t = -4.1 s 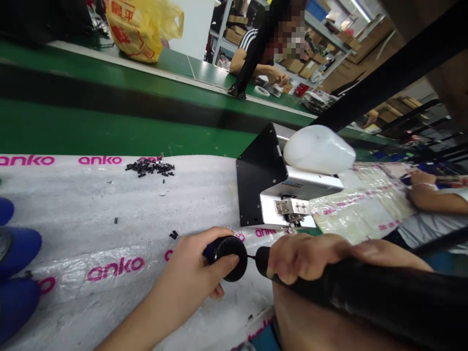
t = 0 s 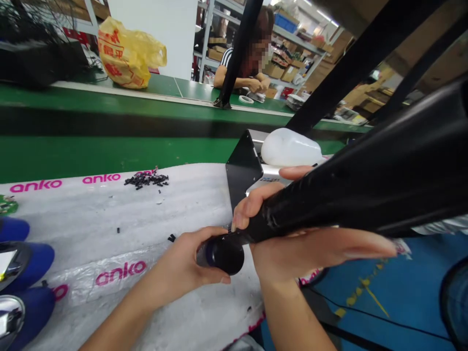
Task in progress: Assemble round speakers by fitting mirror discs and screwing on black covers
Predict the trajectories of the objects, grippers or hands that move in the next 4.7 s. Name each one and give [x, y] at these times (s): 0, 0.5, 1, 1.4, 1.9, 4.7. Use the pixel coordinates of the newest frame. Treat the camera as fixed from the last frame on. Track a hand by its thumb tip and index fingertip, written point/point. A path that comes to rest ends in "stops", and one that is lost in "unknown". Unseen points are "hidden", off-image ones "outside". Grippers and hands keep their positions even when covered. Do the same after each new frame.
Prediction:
black electric screwdriver: [358, 185] [345, 199] [336, 206] [340, 216] hidden [327, 226]
round blue speaker: [222, 253] [221, 255] [222, 256] [231, 263] [231, 263] [219, 261]
left hand: [235, 281]/[237, 239] [236, 285]/[238, 244] [235, 290]/[238, 237] [228, 260]/[233, 262] [225, 256]/[223, 249] [238, 287]/[239, 250]

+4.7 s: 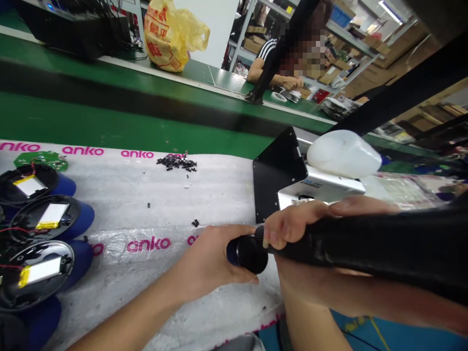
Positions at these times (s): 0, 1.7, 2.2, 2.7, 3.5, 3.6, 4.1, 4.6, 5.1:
black electric screwdriver: [369, 244] hidden [315, 252] stops
round blue speaker: [246, 253] outside stops
round blue speaker: hidden [5, 333] [200, 295] [239, 249] [239, 249] [239, 249] [239, 249] [239, 249] [239, 237]
round mirror disc: hidden hidden hidden [232, 242] [248, 239] [244, 243] [229, 243] [233, 242] [257, 241]
left hand: [263, 283]/[267, 247] outside [199, 335]/[199, 263] [178, 171]/[182, 176] [230, 209]/[224, 210] [232, 216]/[224, 218] [227, 209]/[213, 229] [227, 217]/[216, 238] [250, 250]/[247, 228]

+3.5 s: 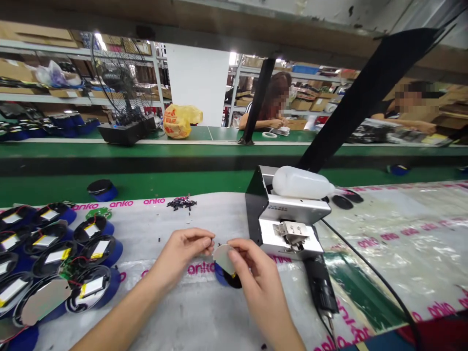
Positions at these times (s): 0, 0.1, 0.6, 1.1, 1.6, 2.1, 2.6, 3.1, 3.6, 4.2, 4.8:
round blue speaker: [228, 274] [228, 274] [228, 274] [228, 274] [227, 262] [222, 274] [225, 277] [224, 279] [221, 275] stops
round mirror disc: [224, 258] [221, 261] [209, 261] [213, 261] [229, 258] [233, 265] [239, 274] [233, 286] [222, 273] [215, 270] [221, 268]
left hand: [214, 235]/[214, 239] [214, 240]/[214, 245] [208, 235]/[202, 253] [212, 243]/[205, 261] [228, 268]/[229, 251] [219, 291]/[231, 246] [224, 260]/[232, 254] [229, 261]/[232, 260] [229, 267]/[233, 263] [219, 262]/[232, 255] [225, 270]/[232, 254]
right hand: [234, 250]/[226, 251] [229, 252]/[221, 250] [219, 256]/[211, 249] [222, 255]/[214, 252] [229, 270]/[228, 236] [234, 276]/[232, 250] [234, 287]/[239, 263] [231, 299]/[232, 273] [227, 284]/[219, 258] [224, 287]/[216, 271] [229, 280]/[221, 263]

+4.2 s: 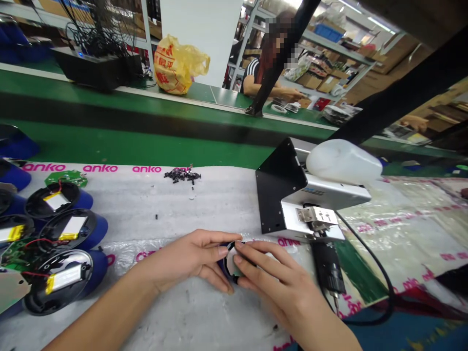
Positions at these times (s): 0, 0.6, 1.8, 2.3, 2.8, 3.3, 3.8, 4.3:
round blue speaker: [231, 261] [232, 258] hidden hidden hidden [243, 260] stops
round mirror disc: [233, 260] [240, 259] hidden hidden hidden [244, 259] stops
round black cover: hidden hidden [380, 184] [371, 194] [393, 285] [313, 284] [288, 277] [274, 273]
left hand: [236, 250]/[247, 240] [244, 259]/[244, 238] unknown
right hand: [243, 279]/[232, 260] [248, 270]/[239, 251] [410, 198]/[397, 195] [368, 187]/[370, 182] [387, 269]/[379, 270] [309, 320]/[301, 246] [266, 289]/[294, 251] [258, 291]/[278, 252]

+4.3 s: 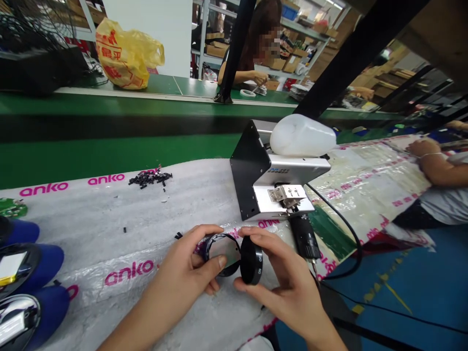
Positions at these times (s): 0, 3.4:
black electric screwdriver: [304, 236] [352, 252]
round black cover: [251, 260] [231, 250]
left hand: [230, 255]/[223, 234] [233, 248]/[238, 246]
right hand: [240, 280]/[251, 239] [335, 251]/[310, 224]

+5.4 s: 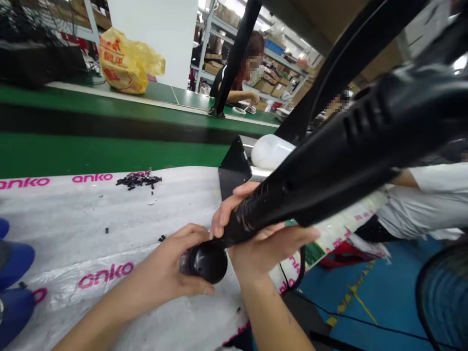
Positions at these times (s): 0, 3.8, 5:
black electric screwdriver: [329, 166] [286, 235] [286, 235]
round blue speaker: [204, 261] outside outside
round black cover: [210, 262] outside outside
right hand: [350, 239]/[247, 197] [198, 225]/[198, 233] [228, 248]/[201, 245]

